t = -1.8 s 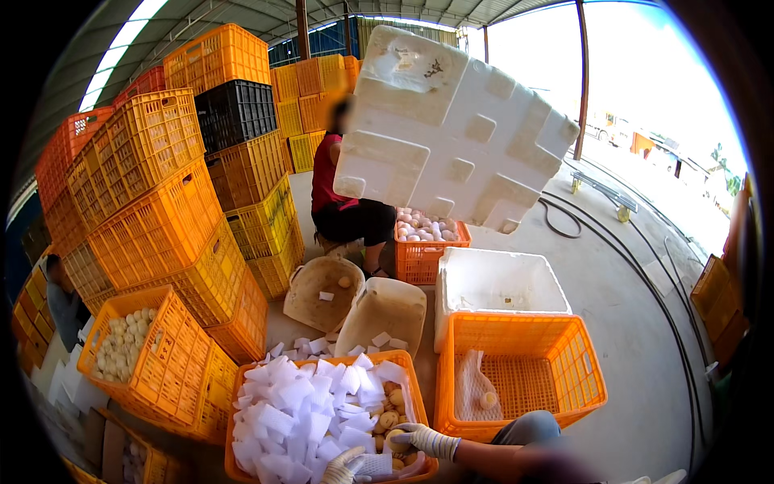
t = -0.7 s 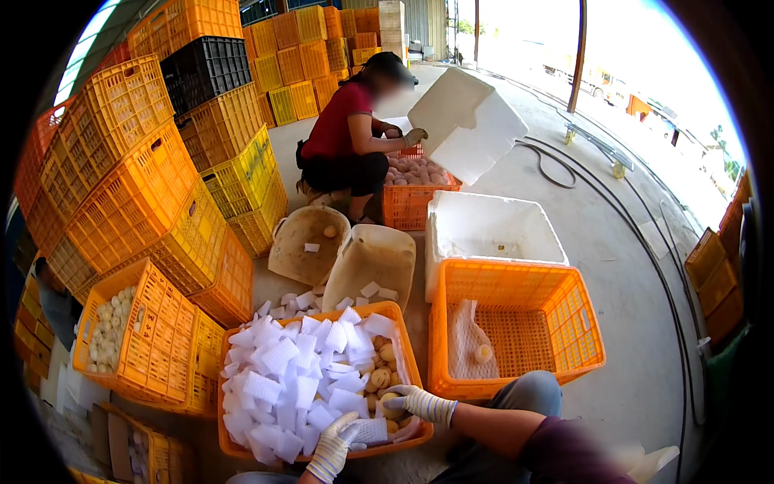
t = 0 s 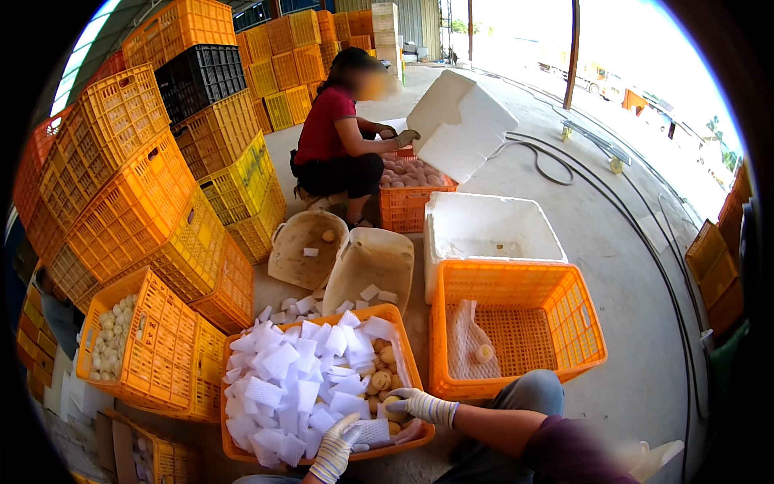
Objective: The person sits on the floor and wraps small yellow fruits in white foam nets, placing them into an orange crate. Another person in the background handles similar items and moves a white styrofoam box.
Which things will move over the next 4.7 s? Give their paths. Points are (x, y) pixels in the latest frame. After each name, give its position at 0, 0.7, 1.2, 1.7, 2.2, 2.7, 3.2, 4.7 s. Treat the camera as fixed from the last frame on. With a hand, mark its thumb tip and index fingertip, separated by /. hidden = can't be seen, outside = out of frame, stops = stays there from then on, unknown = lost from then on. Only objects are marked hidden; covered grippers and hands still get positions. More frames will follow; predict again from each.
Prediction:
right hand: (384, 406)/(384, 398) (381, 409)/(382, 401) (384, 408)/(384, 401) (381, 407)/(382, 399) (382, 411)/(379, 401) (388, 384)/(386, 382) (387, 385)/(386, 383) (384, 392)/(385, 390)

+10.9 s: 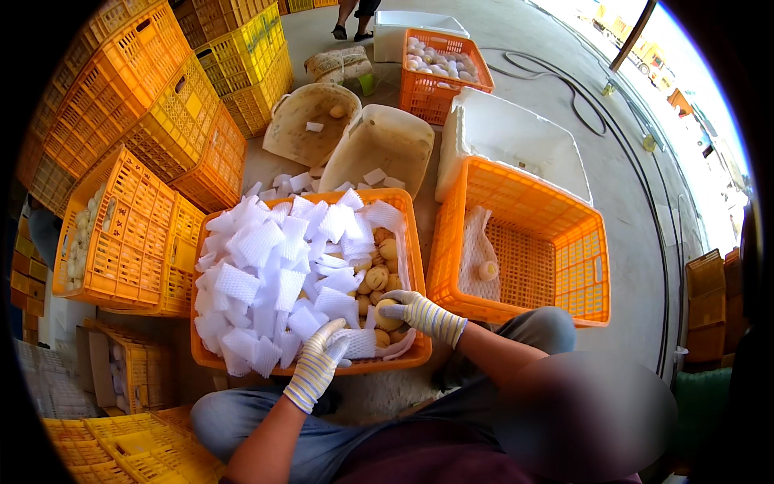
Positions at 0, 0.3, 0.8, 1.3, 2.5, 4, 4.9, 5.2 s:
small yellow fruit: (388, 315) (388, 314) (393, 323) (397, 332) stops
white foam net: (356, 344) (355, 344) (308, 309) (315, 287) (352, 307) hidden hidden hidden
left hand: (346, 339)/(343, 321) (346, 339)/(343, 321) (297, 304)/(295, 285) (310, 282)/(309, 265) (322, 346)/(336, 265) (344, 354)/(341, 327) (331, 309)/(326, 280) (325, 310)/(311, 277)
right hand: (380, 309)/(379, 301) (380, 307)/(379, 301) (395, 335)/(387, 309) (375, 286)/(380, 267) (370, 314)/(345, 278) (477, 241)/(481, 241) (356, 313)/(352, 298) (344, 319)/(350, 299)

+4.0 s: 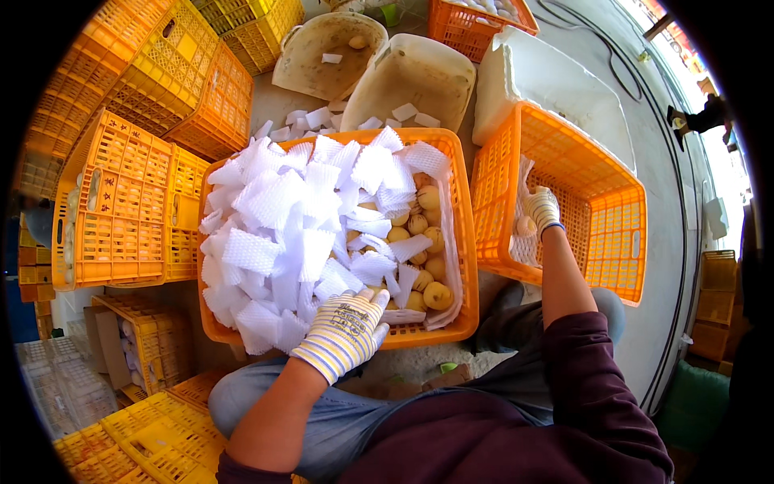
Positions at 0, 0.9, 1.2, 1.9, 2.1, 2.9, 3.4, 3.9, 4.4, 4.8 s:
white foam net: hidden (385, 270) (379, 275) (345, 259) (344, 247) (345, 265) (392, 296) (350, 257) (535, 184) hidden
small yellow fruit: (428, 197) (428, 197) (428, 197) (428, 197) (421, 207) (382, 263) (383, 307) (350, 254) (534, 186) hidden
left hand: (382, 327)/(378, 294) (371, 277)/(365, 242) (362, 277)/(346, 238) (345, 273)/(340, 234) (332, 260)/(324, 220) (373, 282)/(369, 229) (353, 349)/(368, 241) (370, 270)/(347, 236) (339, 252)/(333, 232) (353, 254)/(345, 233)
right hand: (521, 195)/(525, 195) (401, 282)/(394, 262) (386, 290)/(393, 265) (368, 254)/(371, 233) (422, 196)/(424, 181) (391, 302)/(386, 216) (415, 301)/(389, 242) (377, 291)/(370, 240) (519, 179)/(533, 175) (519, 183)/(526, 179)

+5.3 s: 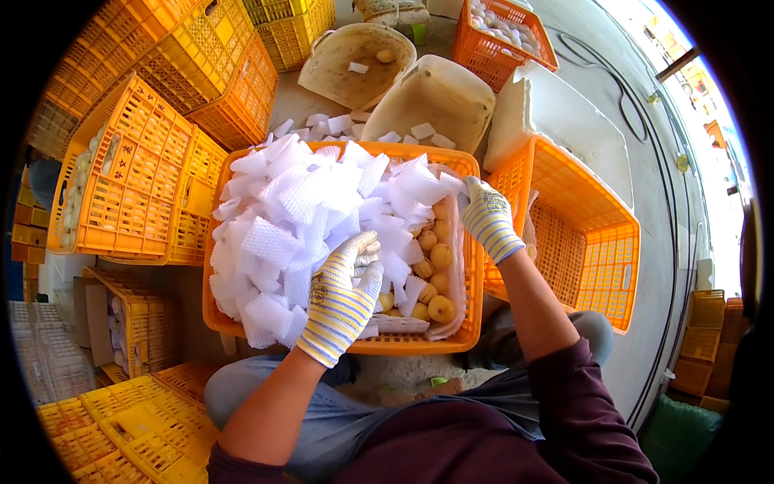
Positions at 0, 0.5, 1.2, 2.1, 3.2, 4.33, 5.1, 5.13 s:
white foam net: (445, 185) (400, 274) (374, 280) (374, 273) (404, 272) (401, 281) (540, 173) (551, 179)
small yellow fruit: hidden hidden hidden (433, 241) (392, 289) (405, 281) (537, 174) (547, 179)
left hand: (379, 268)/(374, 235) (390, 281)/(384, 248) (367, 286)/(372, 251) (375, 271)/(379, 243) (405, 318)/(397, 235) (379, 303)/(390, 242) (388, 275)/(395, 259) (387, 274)/(394, 259)
right hand: (460, 195)/(464, 188) (404, 294)/(404, 278) (408, 271)/(412, 262) (467, 232)/(417, 231) (428, 280)/(423, 237) (416, 326)/(424, 225) (519, 189)/(538, 169) (532, 189)/(548, 176)

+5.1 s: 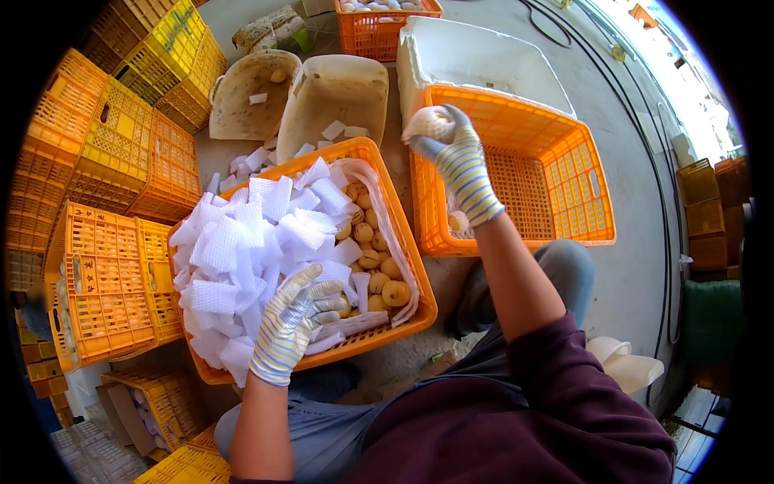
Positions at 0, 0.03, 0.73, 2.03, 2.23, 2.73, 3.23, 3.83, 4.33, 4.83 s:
white foam net: (428, 125) (450, 124) hidden hidden hidden hidden hidden hidden hidden hidden
small yellow fruit: (431, 126) (451, 125) hidden hidden hidden hidden hidden hidden hidden hidden
white foam net: hidden hidden hidden (307, 218) (324, 235) (334, 277) (334, 287) (322, 307) (324, 294) (305, 282)
small yellow fruit: hidden hidden hidden (332, 188) (332, 188) (332, 188) (332, 188) (332, 188) (346, 177) (316, 212)
left hand: (304, 287)/(319, 268) (305, 287)/(318, 268) (300, 280)/(308, 268) (293, 291)/(275, 269) (298, 280)/(284, 260) (319, 288)/(305, 262) (313, 289)/(304, 257) (323, 318)/(323, 288) (313, 304)/(311, 273) (289, 288)/(287, 263)
right hand: (414, 150)/(433, 121) (436, 142)/(453, 121) (357, 196)/(357, 175) (321, 227)/(312, 211) (337, 245)/(326, 231) (341, 284)/(341, 268) (339, 288)/(340, 291) (331, 315)/(329, 302) (340, 185)/(353, 172) (339, 220)/(324, 190)

